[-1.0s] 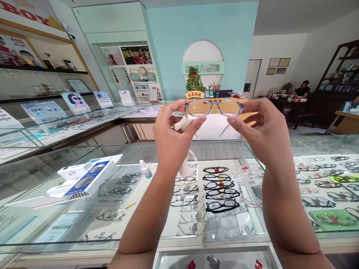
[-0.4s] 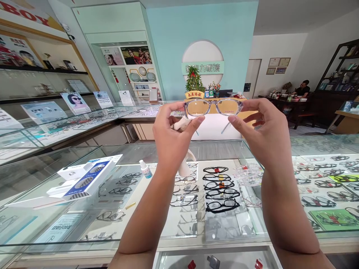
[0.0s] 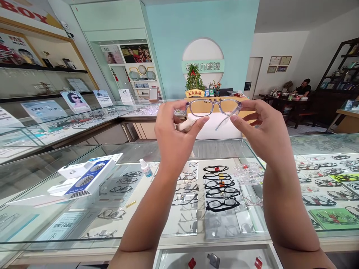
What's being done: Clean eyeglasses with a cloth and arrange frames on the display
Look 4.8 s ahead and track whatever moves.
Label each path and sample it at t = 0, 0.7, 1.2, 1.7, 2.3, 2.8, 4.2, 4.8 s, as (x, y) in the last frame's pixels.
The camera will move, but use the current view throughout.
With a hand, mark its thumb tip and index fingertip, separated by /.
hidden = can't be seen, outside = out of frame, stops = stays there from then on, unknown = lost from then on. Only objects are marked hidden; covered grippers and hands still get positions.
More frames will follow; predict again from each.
cream cleaning cloth: (186, 127) (186, 128) (187, 129) (188, 126) (185, 126) (186, 127) (189, 141) (193, 151)
left hand: (207, 118)/(189, 105) (208, 118)/(189, 109) (208, 118)/(192, 107) (207, 117)/(190, 101) (208, 116)/(181, 98) (209, 117)/(182, 98) (210, 117)/(183, 99) (212, 117)/(190, 100)
right hand: (231, 117)/(236, 107) (231, 115)/(236, 105) (231, 118)/(240, 106) (229, 117)/(240, 100) (226, 116)/(232, 99) (242, 101)/(234, 101) (245, 98)/(239, 104) (250, 93)/(235, 102)

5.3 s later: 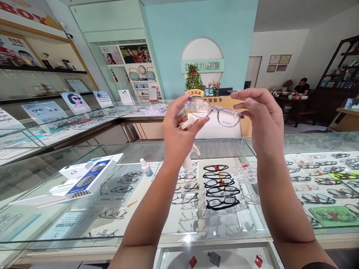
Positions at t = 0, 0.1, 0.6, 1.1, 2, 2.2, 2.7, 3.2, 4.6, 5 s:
translucent blue-grey eyeglasses: (214, 112) (216, 114) (218, 117) (217, 116) (213, 111) (211, 111) (210, 111) (221, 118) (209, 107) (209, 107)
cream cleaning cloth: (190, 148) (192, 146) (193, 148) (196, 153) (196, 156) (196, 155) (196, 157) (188, 154) (180, 147) (181, 147)
left hand: (211, 118)/(192, 96) (214, 121)/(196, 98) (217, 124)/(197, 97) (218, 123)/(202, 103) (215, 118)/(212, 125) (214, 119)/(209, 126) (213, 118)/(208, 122) (214, 119)/(203, 124) (200, 116)/(187, 104) (200, 115)/(190, 106)
right hand: (244, 101)/(236, 100) (233, 109)/(229, 109) (221, 118)/(220, 122) (220, 117)/(220, 123) (214, 117)/(212, 120) (212, 118)/(210, 119) (213, 123)/(208, 121) (226, 118)/(223, 124) (224, 117)/(225, 100) (224, 115)/(225, 100)

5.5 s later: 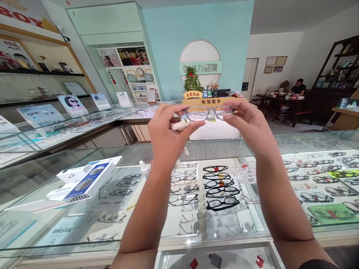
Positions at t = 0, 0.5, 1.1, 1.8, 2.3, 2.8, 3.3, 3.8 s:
translucent blue-grey eyeglasses: (210, 113) (214, 127) (265, 177) (261, 198) (258, 199) stops
clear pink eyeglasses: hidden hidden (244, 171) (244, 171) (244, 171) (244, 171) (250, 168) (244, 153)
cream cleaning cloth: (181, 146) (188, 139) (186, 161) (170, 161) (170, 162) (168, 165) stops
left hand: (203, 121)/(191, 109) (215, 136)/(206, 115) (222, 152)/(217, 116) (208, 146)/(200, 110) (208, 145)/(200, 109) (208, 147)/(199, 110) (205, 143)/(199, 112) (196, 132)/(194, 126)
right hand: (223, 117)/(222, 107) (218, 128)/(218, 131) (267, 177)/(269, 176) (267, 187)/(268, 188) (263, 184)/(267, 189) (264, 181)/(262, 178) (257, 178)/(253, 175) (250, 153)/(250, 153)

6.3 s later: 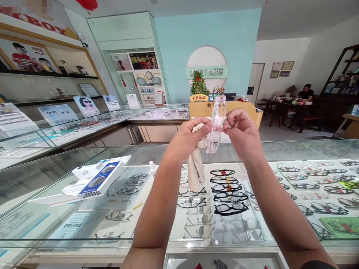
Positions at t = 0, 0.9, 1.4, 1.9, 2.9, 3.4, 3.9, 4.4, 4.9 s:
clear pink eyeglasses: (216, 125) (213, 122) (212, 122) (213, 122) (215, 124) (216, 126) (217, 125) (239, 135) (242, 137)
cream cleaning cloth: (196, 161) (198, 161) (197, 160) (197, 161) (195, 158) (195, 157) (198, 157) (186, 158) (182, 160)
left hand: (215, 125)/(214, 128) (212, 122)/(211, 125) (213, 122)/(211, 124) (212, 123)/(210, 125) (216, 124)/(211, 131) (218, 127)/(214, 132) (217, 123)/(215, 131) (206, 127)/(200, 134) (201, 129)/(194, 137)
right hand: (224, 130)/(230, 120) (220, 126)/(218, 127) (215, 128)/(216, 129) (216, 129)/(216, 130) (217, 130)/(219, 134) (217, 130)/(219, 135) (220, 128)/(221, 134) (237, 130)/(231, 136) (242, 131)/(234, 138)

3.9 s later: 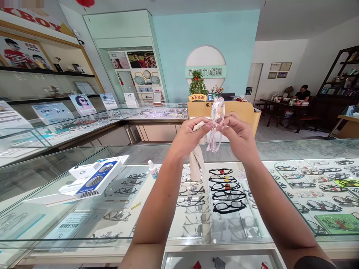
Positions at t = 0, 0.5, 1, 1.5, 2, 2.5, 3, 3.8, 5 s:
clear pink eyeglasses: (216, 125) (237, 134) (240, 136) (234, 120) (215, 127) (225, 124) (225, 124) (225, 126) (227, 126)
cream cleaning cloth: (196, 155) (185, 157) (181, 159) (202, 153) (209, 154) (213, 147) (213, 148) (214, 152) (202, 157)
left hand: (216, 123)/(214, 130) (205, 126)/(198, 134) (200, 128)/(193, 136) (212, 122)/(211, 120) (212, 119)/(209, 119) (211, 117)/(207, 120) (211, 117)/(207, 120) (213, 119)/(208, 120) (219, 127)/(211, 127)
right hand: (218, 127)/(220, 133) (235, 129)/(230, 135) (240, 130)/(233, 137) (238, 117)/(236, 126) (220, 122)/(223, 131) (229, 117)/(230, 121) (228, 117)/(229, 120) (226, 118)/(224, 122) (229, 121)/(229, 128)

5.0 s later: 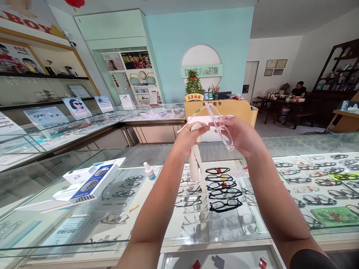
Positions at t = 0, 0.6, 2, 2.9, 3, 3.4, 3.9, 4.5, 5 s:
clear pink eyeglasses: (219, 126) (226, 112) (221, 123) (281, 191) (285, 202) (254, 218) (221, 225) (232, 178) (231, 175)
cream cleaning cloth: (195, 157) (200, 159) (121, 214) stops
small white spray bottle: (149, 171) (149, 171) (151, 173) hidden hidden (169, 263) (187, 207) (206, 222) (150, 159)
left hand: (211, 126)/(204, 127) (208, 122)/(202, 125) (160, 173)/(154, 170) (77, 167)/(180, 216) (94, 172)/(179, 232) (151, 170)/(183, 220) (190, 166)/(193, 196) (221, 181)/(201, 217) (155, 150)/(159, 157)
right hand: (220, 121)/(221, 127) (228, 109)/(228, 113) (227, 130)/(230, 133) (277, 194)/(266, 194) (283, 209)/(267, 203) (247, 224)/(240, 225) (209, 249)/(209, 234) (231, 175)/(226, 179) (232, 171)/(229, 178)

